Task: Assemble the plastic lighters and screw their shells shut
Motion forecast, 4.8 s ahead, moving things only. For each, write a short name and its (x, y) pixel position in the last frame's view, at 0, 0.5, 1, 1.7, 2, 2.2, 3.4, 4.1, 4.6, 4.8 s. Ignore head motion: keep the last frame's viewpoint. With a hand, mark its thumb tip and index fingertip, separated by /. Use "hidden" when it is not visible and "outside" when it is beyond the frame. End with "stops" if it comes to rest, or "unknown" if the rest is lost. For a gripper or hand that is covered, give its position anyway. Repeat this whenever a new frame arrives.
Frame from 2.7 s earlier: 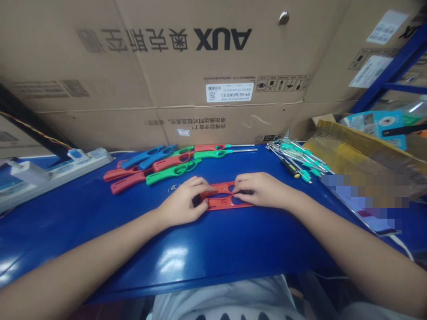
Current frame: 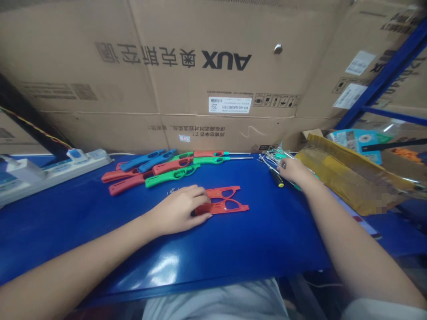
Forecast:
metal lighter nozzle tube with wires: hidden hidden hidden (287, 163) (272, 181) (274, 181) (271, 177) (256, 198) (254, 206) (253, 209)
left hand: (209, 214)/(211, 208) (209, 214)/(211, 208) (210, 214)/(210, 208) (209, 214)/(210, 208) (206, 216)/(209, 209) (207, 215)/(208, 209) (203, 216)/(207, 211) (211, 204)/(218, 187) (213, 205)/(218, 195) (212, 204)/(215, 201)

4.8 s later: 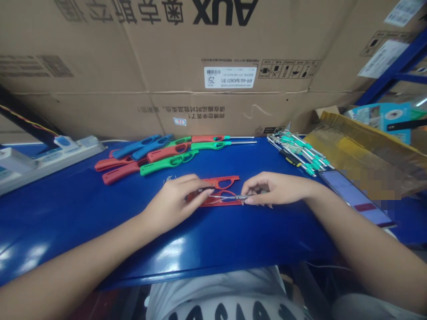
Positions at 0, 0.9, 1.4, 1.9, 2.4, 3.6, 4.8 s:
left hand: (210, 193)/(214, 189) (212, 199)/(219, 196) (211, 198)/(216, 196) (210, 197)/(214, 196) (212, 196)/(217, 195) (212, 192)/(215, 190) (208, 199)/(210, 201)
right hand: (244, 204)/(244, 204) (250, 199)/(250, 201) (252, 198)/(256, 205) (242, 202)/(244, 200) (239, 196)/(244, 197) (230, 200)/(230, 199) (232, 199)/(232, 199)

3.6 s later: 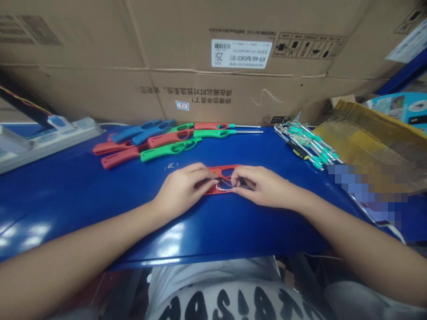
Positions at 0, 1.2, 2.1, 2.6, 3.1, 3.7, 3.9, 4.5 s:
left hand: (215, 181)/(218, 179) (211, 188)/(212, 190) (207, 197)/(215, 189) (216, 198)/(226, 188) (210, 195)/(222, 184) (215, 192)/(223, 185) (214, 193)/(223, 185) (219, 195)/(224, 188)
right hand: (234, 190)/(233, 189) (235, 188)/(235, 189) (235, 190)/(240, 194) (231, 187)/(233, 190) (240, 188)/(238, 189) (237, 200)/(236, 201) (235, 197)/(239, 199) (234, 192)/(237, 193)

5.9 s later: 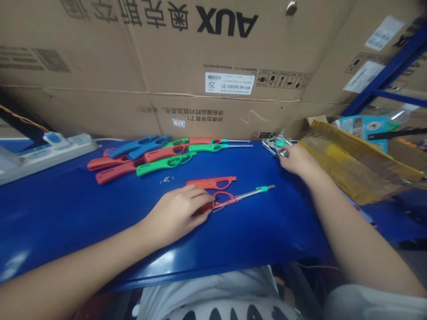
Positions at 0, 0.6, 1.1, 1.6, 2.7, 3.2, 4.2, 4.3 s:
green plastic trigger: hidden hidden (300, 148) (247, 175) (222, 198) (219, 200) stops
left hand: (208, 208)/(215, 204) (207, 208)/(214, 205) (205, 209)/(214, 205) (207, 206)/(216, 201) (210, 208)/(213, 202) (211, 209)/(213, 203) (213, 208)/(220, 195) (215, 208)/(220, 199)
right hand: (283, 159)/(277, 154) (290, 159)/(291, 157) (297, 148)/(295, 150) (248, 169)/(247, 167) (232, 198)/(231, 201) (230, 200)/(230, 204) stops

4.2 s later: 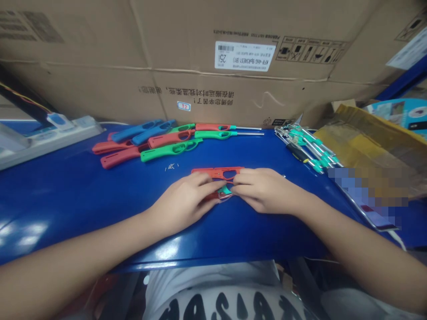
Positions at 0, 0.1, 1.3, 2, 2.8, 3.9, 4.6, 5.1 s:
metal lighter nozzle tube with wires: (261, 185) (261, 185) (258, 181) (256, 181) (261, 182) (271, 184) stops
translucent lighter gas tank: hidden hidden hidden hidden hidden hidden (300, 144) (230, 156)
left hand: (219, 198)/(226, 185) (221, 199)/(227, 189) (216, 198)/(223, 186) (221, 195)/(221, 193) (216, 197)/(225, 180) (216, 199)/(225, 190) (216, 196)/(224, 190) (222, 180)/(221, 176)
right hand: (239, 193)/(236, 196) (239, 193)/(236, 196) (242, 194)/(238, 194) (240, 198)/(235, 198) (241, 186)/(243, 189) (293, 146)/(296, 146) (292, 145)/(295, 146) (231, 167)/(236, 167)

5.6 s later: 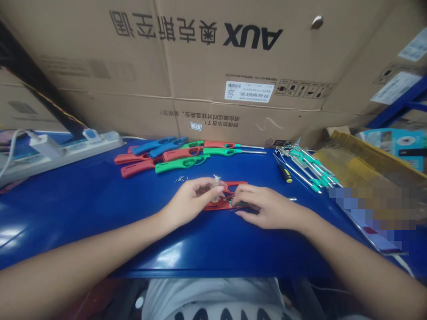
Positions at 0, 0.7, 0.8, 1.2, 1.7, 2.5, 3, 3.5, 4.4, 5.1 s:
translucent lighter gas tank: (218, 186) (223, 196) (224, 196) (226, 198) stops
left hand: (226, 190)/(224, 192) (227, 194)/(225, 206) (227, 195)/(228, 204) (228, 198)/(229, 205) (227, 199)/(228, 206) (229, 201)/(232, 205) (230, 202)/(235, 205) (229, 198)/(229, 205) stops
right hand: (240, 214)/(234, 211) (235, 197)/(236, 199) (235, 198)/(236, 200) (235, 198)/(232, 201) (237, 195)/(234, 197) (234, 199)/(236, 200) (234, 200)/(236, 202) (231, 194)/(234, 198) (232, 198)/(232, 198) (234, 198)/(233, 201)

